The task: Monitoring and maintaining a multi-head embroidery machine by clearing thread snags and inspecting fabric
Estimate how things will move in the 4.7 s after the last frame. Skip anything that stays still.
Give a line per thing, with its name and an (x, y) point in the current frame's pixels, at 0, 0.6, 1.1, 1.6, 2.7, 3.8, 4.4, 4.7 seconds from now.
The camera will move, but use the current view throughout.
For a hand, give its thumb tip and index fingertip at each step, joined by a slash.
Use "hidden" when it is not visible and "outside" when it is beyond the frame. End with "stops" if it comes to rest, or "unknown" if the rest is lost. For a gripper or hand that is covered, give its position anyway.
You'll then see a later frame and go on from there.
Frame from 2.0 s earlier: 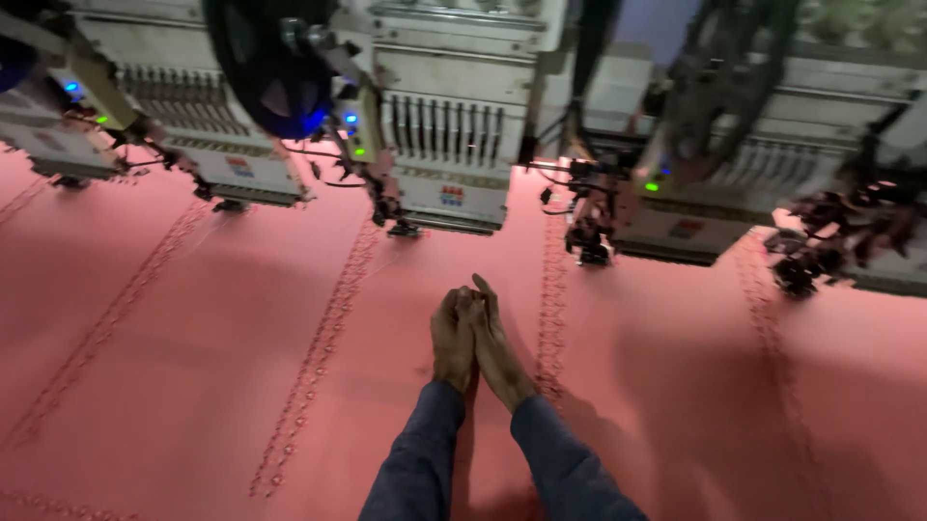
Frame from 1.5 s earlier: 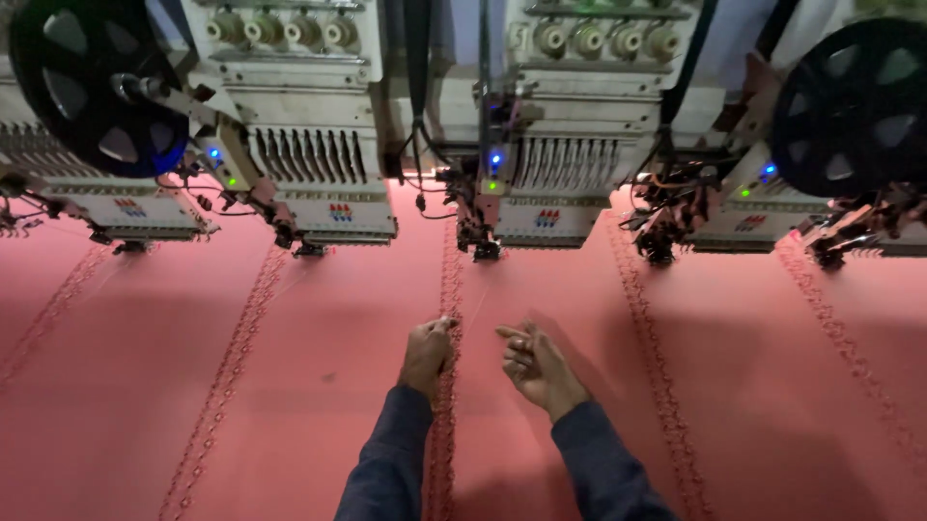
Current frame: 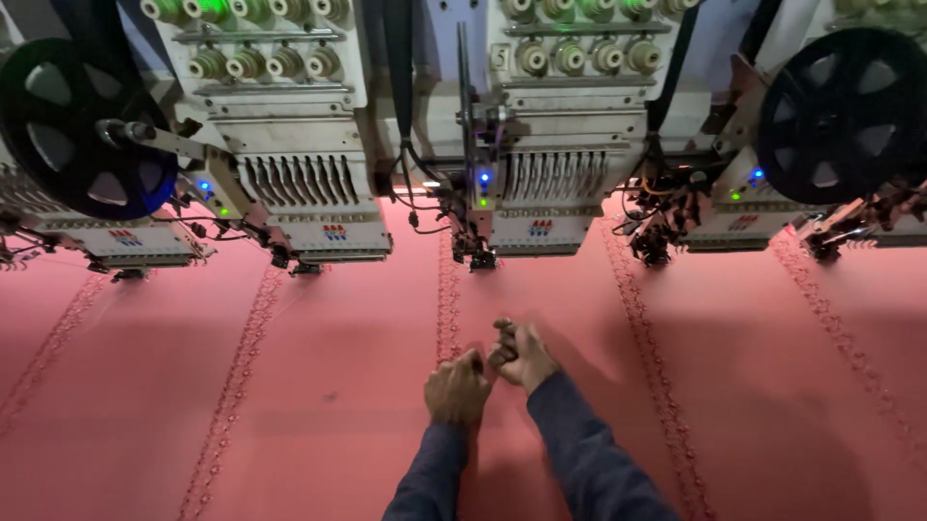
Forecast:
thin pale embroidery thread: (488, 362) (558, 398) (568, 446) hidden hidden hidden hidden hidden
left hand: (475, 374)/(482, 370) (555, 429)/(568, 423) (537, 444)/(558, 432) (717, 508)/(735, 510) outside (673, 478)/(686, 479) (667, 355)/(680, 354) (670, 350)/(683, 348)
right hand: (503, 329)/(498, 321) (557, 370)/(533, 368) (599, 471)/(599, 496) (815, 485)/(755, 453) outside (733, 448)/(721, 470) (685, 307)/(697, 304) (665, 299)/(672, 287)

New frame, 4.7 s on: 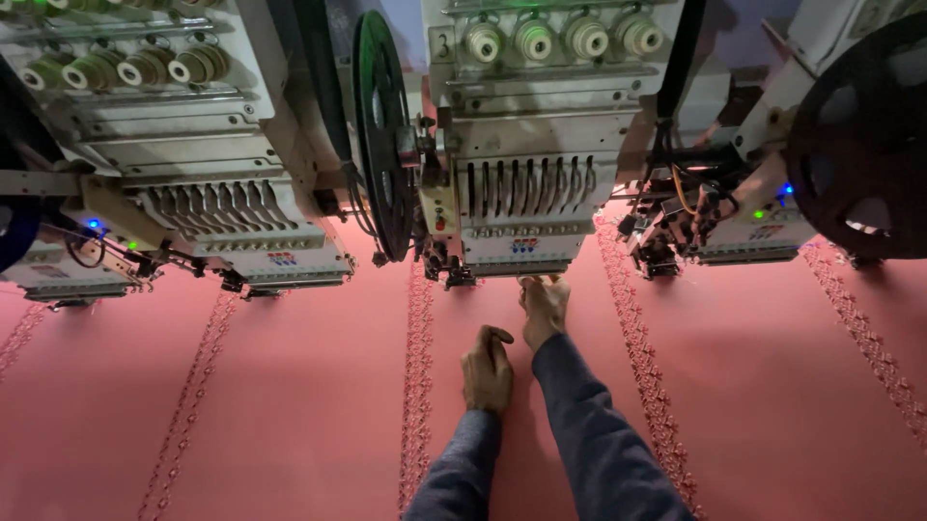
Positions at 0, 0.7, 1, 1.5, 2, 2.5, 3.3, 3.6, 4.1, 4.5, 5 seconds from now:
left hand: (493, 342)/(508, 339) (492, 342)/(504, 341) (505, 319)/(514, 314) (517, 361)/(534, 360) (535, 406)/(547, 403) (523, 411)/(534, 401) (482, 520)/(495, 470) outside outside outside outside
right hand: (523, 284)/(533, 271) (524, 285)/(545, 280) (531, 348)/(546, 337) (543, 366)/(544, 356) (542, 279)/(553, 283) (551, 282)/(540, 268) (500, 479)/(501, 433) outside outside outside outside

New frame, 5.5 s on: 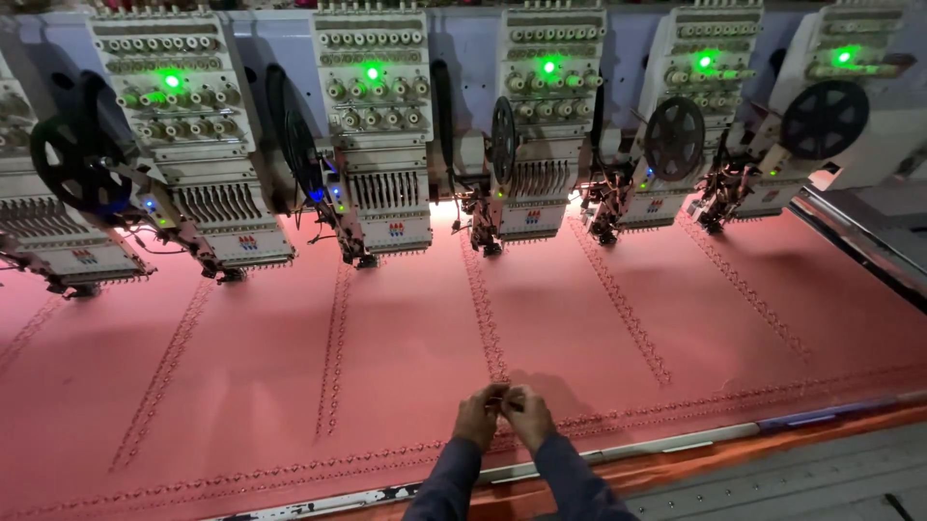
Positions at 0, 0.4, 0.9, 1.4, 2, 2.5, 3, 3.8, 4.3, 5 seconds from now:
left hand: (490, 414)/(510, 387) (517, 411)/(522, 392) (543, 409)/(550, 383) (618, 353)/(631, 357) (626, 321)/(633, 329) (638, 261)/(648, 264) (640, 241)/(647, 243) (641, 248)/(649, 251) (613, 259)/(624, 270) (569, 268)/(578, 274)
right hand: (500, 403)/(504, 394) (503, 409)/(511, 401) (548, 401)/(554, 398) (666, 328)/(665, 330) (688, 213)/(690, 213) (680, 167)/(677, 166) (674, 165)/(674, 168) (678, 166)/(685, 174) (679, 223)/(673, 235) (605, 230)/(596, 236)

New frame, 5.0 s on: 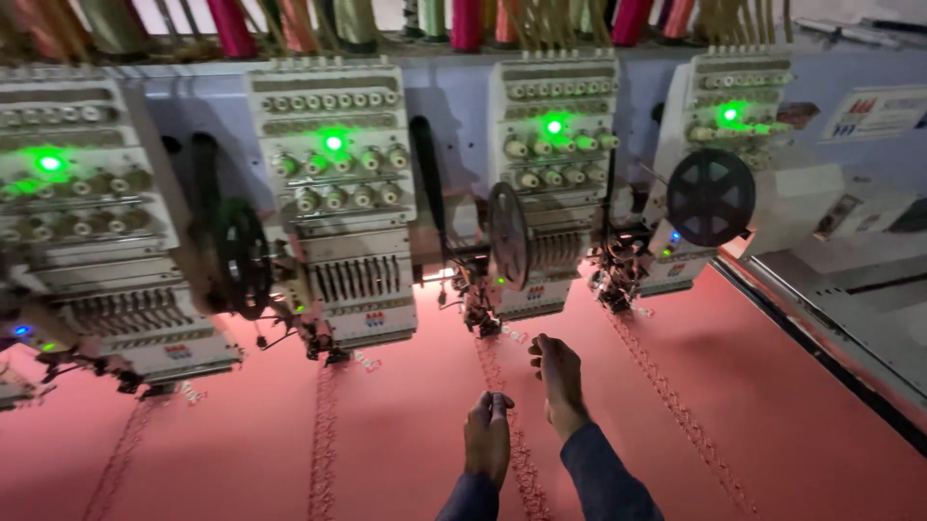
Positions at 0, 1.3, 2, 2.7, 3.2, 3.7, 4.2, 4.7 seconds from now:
left hand: (497, 400)/(510, 408) (377, 418)/(394, 423) (331, 418)/(346, 426) (352, 412)/(370, 420) (420, 362)/(435, 368) (440, 342)/(455, 350) (444, 349)/(455, 354) (419, 357)/(433, 361)
right hand: (542, 337)/(533, 344) (431, 354)/(425, 359) (405, 314)/(400, 312) (397, 293)/(402, 296) (411, 296)/(423, 305) (419, 281)/(420, 293) (418, 284)/(419, 290) (423, 297)/(425, 315)

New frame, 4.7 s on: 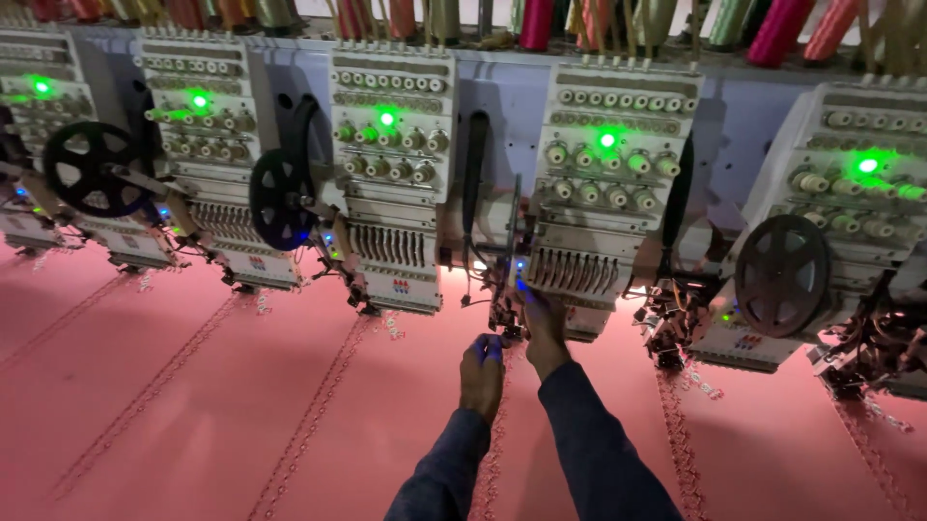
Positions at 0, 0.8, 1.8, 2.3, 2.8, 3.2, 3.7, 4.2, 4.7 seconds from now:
left hand: (493, 337)/(506, 345) (284, 375)/(300, 371) outside outside outside outside unknown
right hand: (517, 288)/(515, 304) (260, 435)/(275, 456) outside outside outside outside unknown

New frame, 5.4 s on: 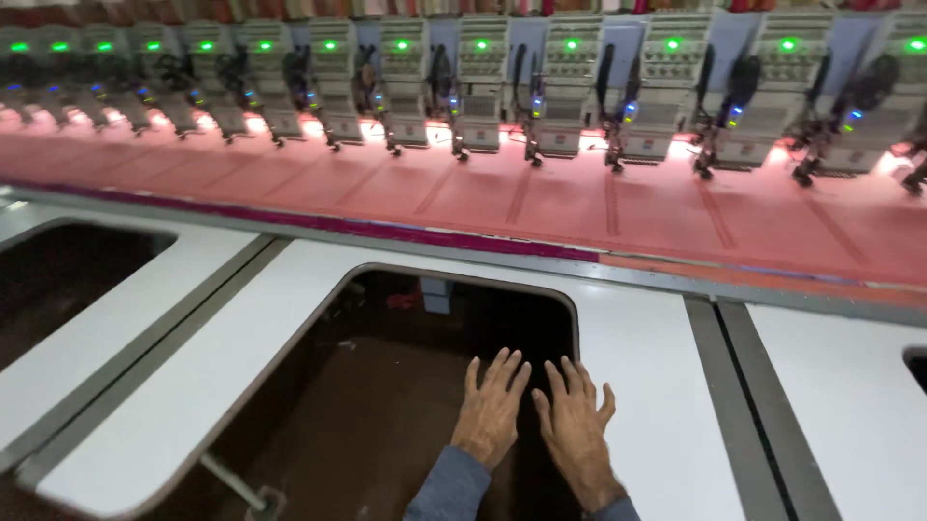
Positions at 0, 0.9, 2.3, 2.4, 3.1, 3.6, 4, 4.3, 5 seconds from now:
thin pale embroidery thread: hidden hidden hidden hidden hidden (869, 186) (870, 188) (887, 200) (893, 201)
left hand: (505, 405)/(527, 364) (508, 247)/(525, 221) (728, 210)/(742, 195) (761, 212)/(774, 195) (903, 221)/(908, 207) (895, 220)/(899, 207) (890, 223)/(897, 209) (870, 214)/(874, 214) (901, 212)/(913, 210)
right hand: (537, 393)/(548, 365) (542, 243)/(553, 232) (752, 187)/(755, 183) (783, 186)/(786, 182) (895, 181)/(908, 181) (869, 182)/(875, 184) (874, 188)/(869, 186) (903, 196)/(888, 191) (892, 179)/(884, 182)

